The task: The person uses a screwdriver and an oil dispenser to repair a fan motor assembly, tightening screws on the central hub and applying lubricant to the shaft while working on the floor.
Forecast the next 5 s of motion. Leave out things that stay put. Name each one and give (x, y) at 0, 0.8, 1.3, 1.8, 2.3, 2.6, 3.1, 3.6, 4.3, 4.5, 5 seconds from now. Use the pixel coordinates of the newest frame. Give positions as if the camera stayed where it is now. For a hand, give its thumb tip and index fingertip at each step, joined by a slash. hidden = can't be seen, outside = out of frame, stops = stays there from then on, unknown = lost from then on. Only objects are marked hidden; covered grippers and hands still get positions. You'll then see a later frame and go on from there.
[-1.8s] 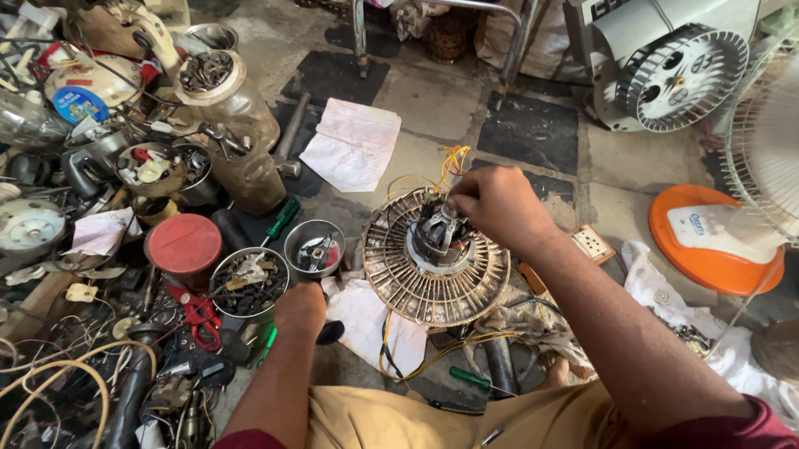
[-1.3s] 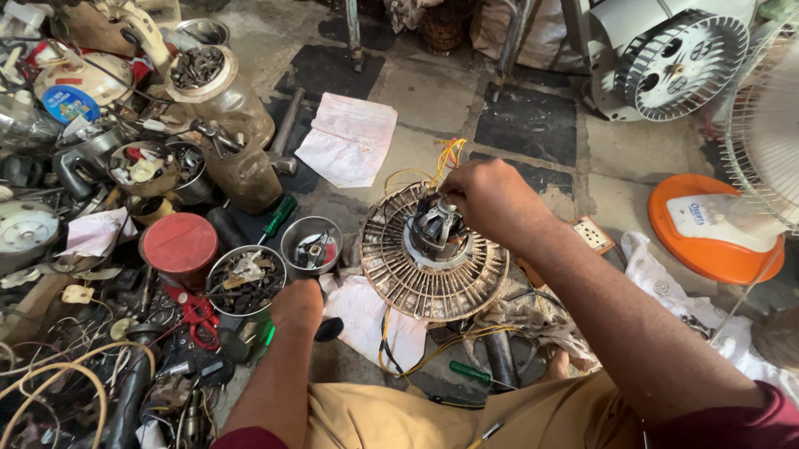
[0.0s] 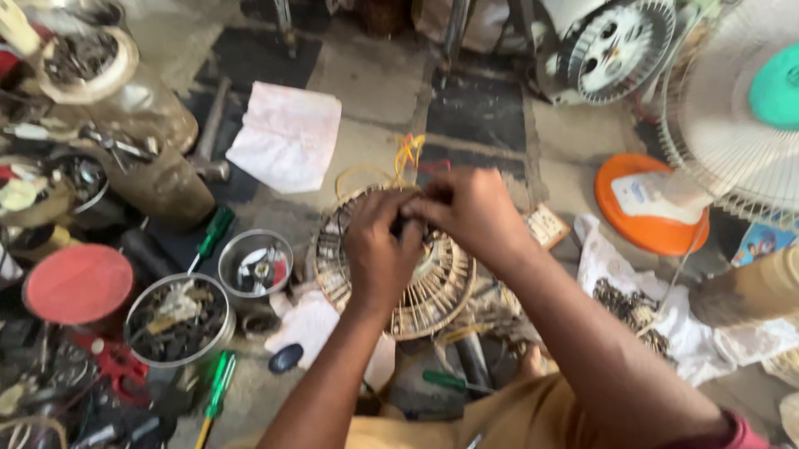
green-handled screwdriver with yellow shaft: hidden hidden hidden hidden hidden hidden hidden hidden (477, 103) (455, 116) (449, 122)
left hand: (412, 218)/(409, 192) (415, 215)/(405, 194) (400, 215)/(405, 195) (399, 218)/(403, 194) (400, 216)/(403, 196) (406, 219)/(401, 194) (426, 223)/(406, 199) (425, 218)/(412, 187) (432, 224)/(423, 178) (431, 223)/(423, 181) (430, 223)/(421, 184)
right hand: (414, 208)/(423, 197) (425, 199)/(416, 192) (423, 204)/(419, 193) (419, 206)/(406, 187) (415, 198)/(412, 187) (410, 194)/(424, 193) (478, 292)/(477, 277) (498, 298)/(499, 254) (485, 98)/outside (452, 125)/(478, 25) (442, 133)/(463, 43)

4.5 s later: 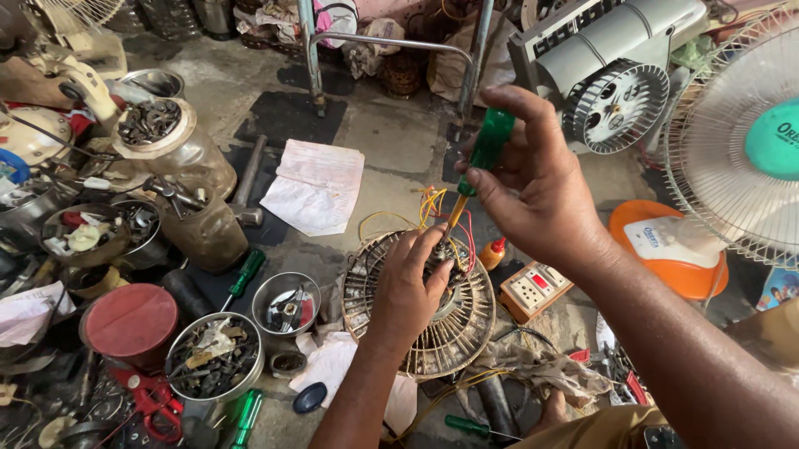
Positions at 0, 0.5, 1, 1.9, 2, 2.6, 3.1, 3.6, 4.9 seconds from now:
left hand: (450, 264)/(443, 225) (449, 264)/(441, 227) (449, 263)/(439, 228) (449, 262)/(431, 225) (449, 263)/(432, 225) (449, 262)/(434, 231) (444, 246)/(435, 240) (442, 244)/(434, 241) (445, 252)/(434, 228)
right hand: (471, 177)/(494, 96) (462, 184)/(480, 110) (467, 185)/(489, 113) (460, 177)/(461, 112) (446, 166)/(457, 108) (459, 163)/(464, 115) (463, 161)/(454, 120) (465, 133)/(476, 106) (502, 96)/(486, 121)

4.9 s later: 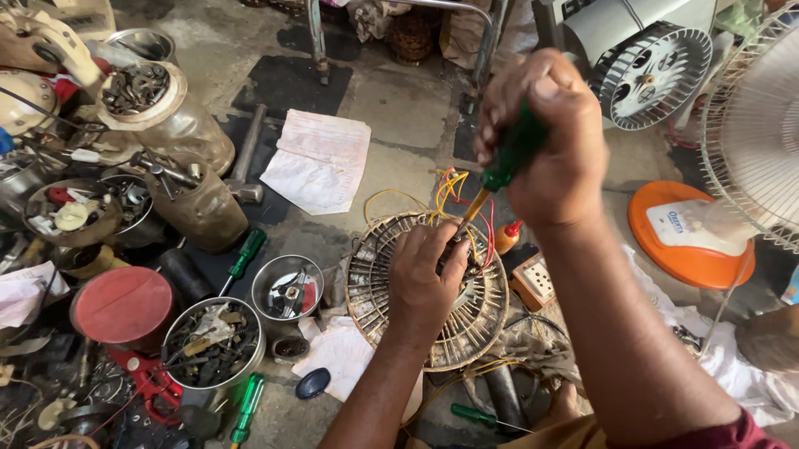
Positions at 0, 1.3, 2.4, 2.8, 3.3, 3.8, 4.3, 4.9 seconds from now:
green-handled screwdriver with yellow shaft: (499, 171) (500, 181) (493, 187) (493, 170) (481, 175) (500, 177) (498, 166) (483, 198)
right hand: (555, 67)/(528, 98) (564, 97)/(524, 138) (526, 81)/(488, 97) (521, 92)/(485, 116) (505, 102)/(462, 123) (557, 87)/(529, 147) (537, 82)/(500, 113) (541, 90)/(512, 84)

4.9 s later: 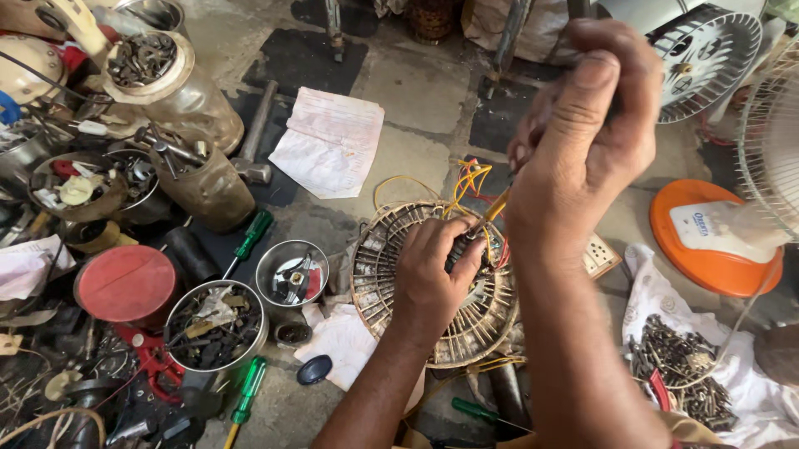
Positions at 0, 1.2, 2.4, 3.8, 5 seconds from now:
green-handled screwdriver with yellow shaft: (502, 201) (513, 177) (501, 193) (496, 198) (521, 183)
right hand: (573, 88)/(539, 80) (578, 57)/(530, 76) (571, 75)/(531, 112) (594, 80)/(563, 85) (601, 62)/(546, 90)

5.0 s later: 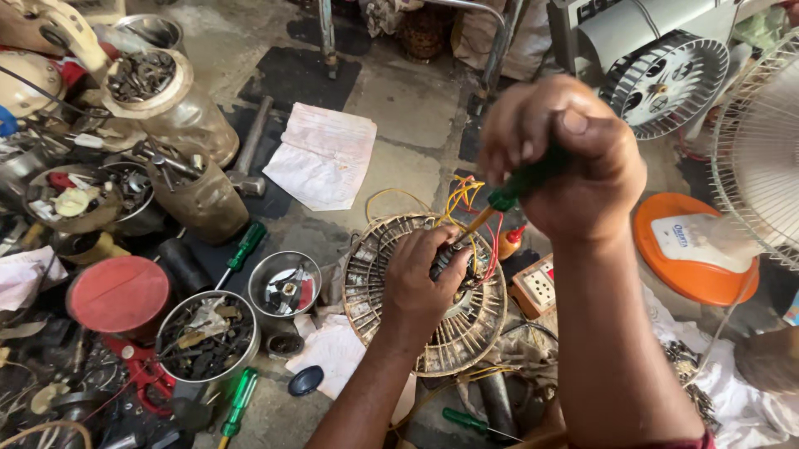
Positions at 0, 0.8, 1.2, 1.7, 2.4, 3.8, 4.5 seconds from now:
green-handled screwdriver with yellow shaft: (509, 192) (493, 175) (487, 201) (482, 205) (500, 197) (514, 179) (501, 181)
right hand: (584, 79)/(534, 104) (554, 98)/(503, 118) (557, 94)/(514, 124) (548, 98)/(509, 126) (562, 87)/(526, 96) (593, 87)/(552, 112) (574, 65)/(516, 130)

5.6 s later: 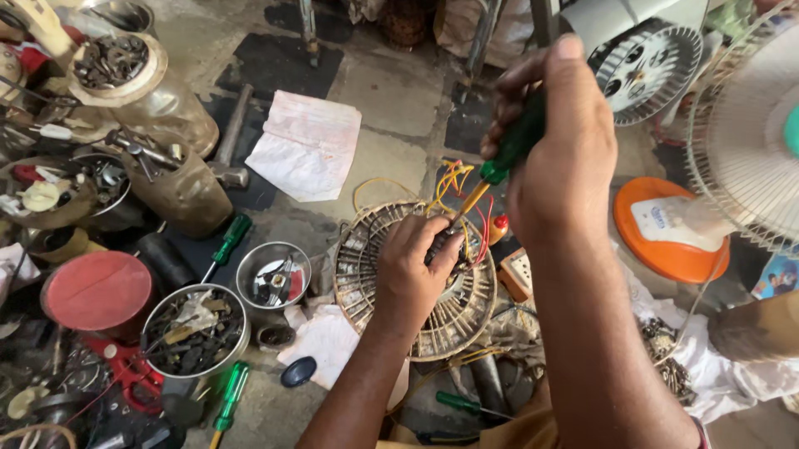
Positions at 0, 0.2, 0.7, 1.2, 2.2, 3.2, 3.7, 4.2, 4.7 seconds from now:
green-handled screwdriver with yellow shaft: (501, 163) (498, 174) (463, 204) (580, 147) (500, 174) (544, 198) (560, 206) (503, 166) (510, 169)
fan motor assembly with round grille: (417, 277) (417, 279) (415, 280) (421, 274) (418, 278) (452, 259) (395, 269) (420, 281) (424, 279)
left hand: (458, 239)/(445, 221) (459, 243)/(444, 224) (457, 244)/(447, 227) (476, 256)/(443, 208) (466, 251)/(452, 217) (470, 267)/(449, 235) (378, 295)/(337, 236) (455, 270)/(458, 215) (460, 267)/(459, 216)
right hand: (573, 65)/(510, 94) (558, 48)/(523, 143) (520, 77)/(505, 160) (688, 36)/(605, 97) (580, 74)/(519, 114) (668, 129)/(624, 162) (619, 161)/(574, 177) (552, 63)/(513, 105) (586, 61)/(515, 105)

